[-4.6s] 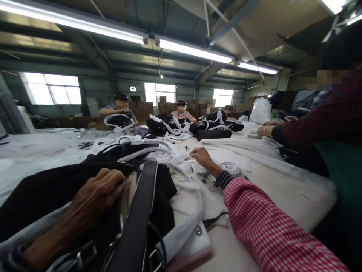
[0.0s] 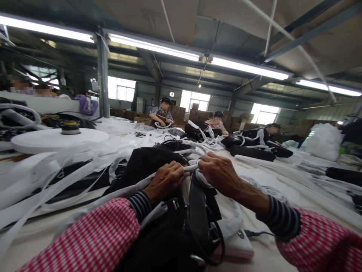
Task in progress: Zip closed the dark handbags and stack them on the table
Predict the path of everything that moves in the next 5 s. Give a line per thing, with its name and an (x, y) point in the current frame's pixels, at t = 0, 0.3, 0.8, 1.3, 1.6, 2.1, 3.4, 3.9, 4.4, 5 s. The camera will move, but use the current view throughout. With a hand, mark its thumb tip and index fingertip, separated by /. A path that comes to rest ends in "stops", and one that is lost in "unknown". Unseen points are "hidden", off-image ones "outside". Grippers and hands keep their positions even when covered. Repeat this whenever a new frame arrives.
black handbag with wrapped handles: (170, 208) (172, 211) (167, 217) (167, 221) (166, 216) (170, 211) (172, 208) stops
coiled white-wrapped strap with metal clasps: (204, 176) (204, 175) (204, 171) (204, 171) (204, 171) hidden hidden (217, 185) (222, 190) (225, 190)
right hand: (202, 169)/(202, 172) (199, 178)/(201, 183) (193, 191)/(179, 188) (184, 203)/(187, 212) (182, 203)/(187, 207) (197, 173)/(199, 179) (196, 179)/(196, 183) (211, 181)/(217, 186) (218, 185)/(222, 191) (217, 173)/(217, 175)

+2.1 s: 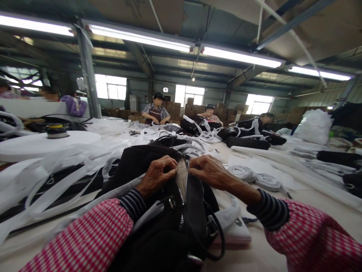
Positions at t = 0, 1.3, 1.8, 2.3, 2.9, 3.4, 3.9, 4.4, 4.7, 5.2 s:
coiled white-wrapped strap with metal clasps: hidden hidden (212, 177) (217, 181) (221, 181) (221, 181) (221, 181) (219, 186) hidden hidden
right hand: (192, 167)/(195, 173) (191, 173)/(192, 177) (206, 174)/(212, 179) (213, 177)/(217, 183) (212, 165)/(212, 168) (210, 164)/(211, 167) (210, 166)/(210, 168) (195, 172)/(193, 170) (190, 172)/(189, 174) (191, 171)/(189, 174)

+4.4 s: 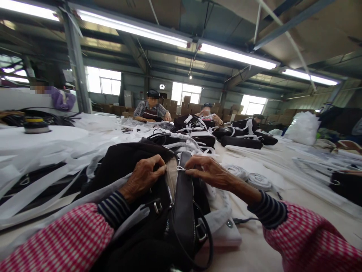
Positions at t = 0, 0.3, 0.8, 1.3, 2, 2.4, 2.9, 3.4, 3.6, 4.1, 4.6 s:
coiled white-wrapped strap with metal clasps: (210, 187) hidden hidden hidden hidden (198, 173) hidden hidden hidden hidden hidden
left hand: (165, 167)/(164, 169) (165, 167)/(163, 171) (163, 169)/(162, 172) (166, 170)/(164, 172) (165, 173)/(168, 175) (166, 167)/(164, 171) (174, 168)/(168, 168) (174, 170)/(174, 172) (173, 171)/(174, 173) (173, 169)/(171, 174) (173, 169)/(174, 172)
right hand: (187, 172)/(185, 171) (182, 172)/(181, 174) (183, 171)/(181, 174) (180, 171)/(178, 174) (192, 173)/(183, 177) (194, 163)/(197, 169) (173, 165)/(176, 167) (173, 167)/(172, 171) stops

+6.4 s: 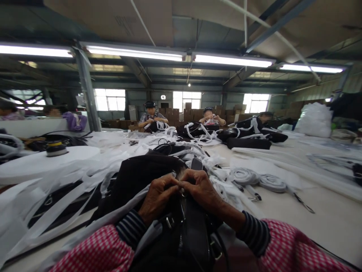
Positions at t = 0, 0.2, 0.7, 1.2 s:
black handbag with wrapped handles: (167, 218) (167, 216) (173, 214) (175, 218)
left hand: (183, 186)/(182, 190) (183, 185)/(182, 188) (180, 187)/(186, 192) (176, 207)/(188, 212)
right hand: (178, 182)/(182, 188) (179, 182)/(183, 185) (224, 192)/(206, 182) (230, 190)/(209, 183)

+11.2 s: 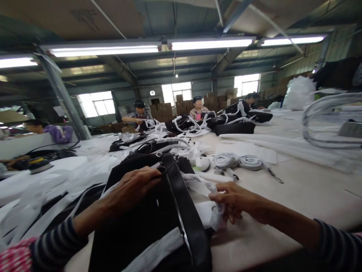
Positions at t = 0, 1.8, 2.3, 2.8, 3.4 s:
black handbag with wrapped handles: (152, 215) (152, 220) (152, 223) (156, 221) (160, 216)
right hand: (206, 196)/(214, 204) (174, 200)/(176, 203) (171, 189)/(169, 185) unknown

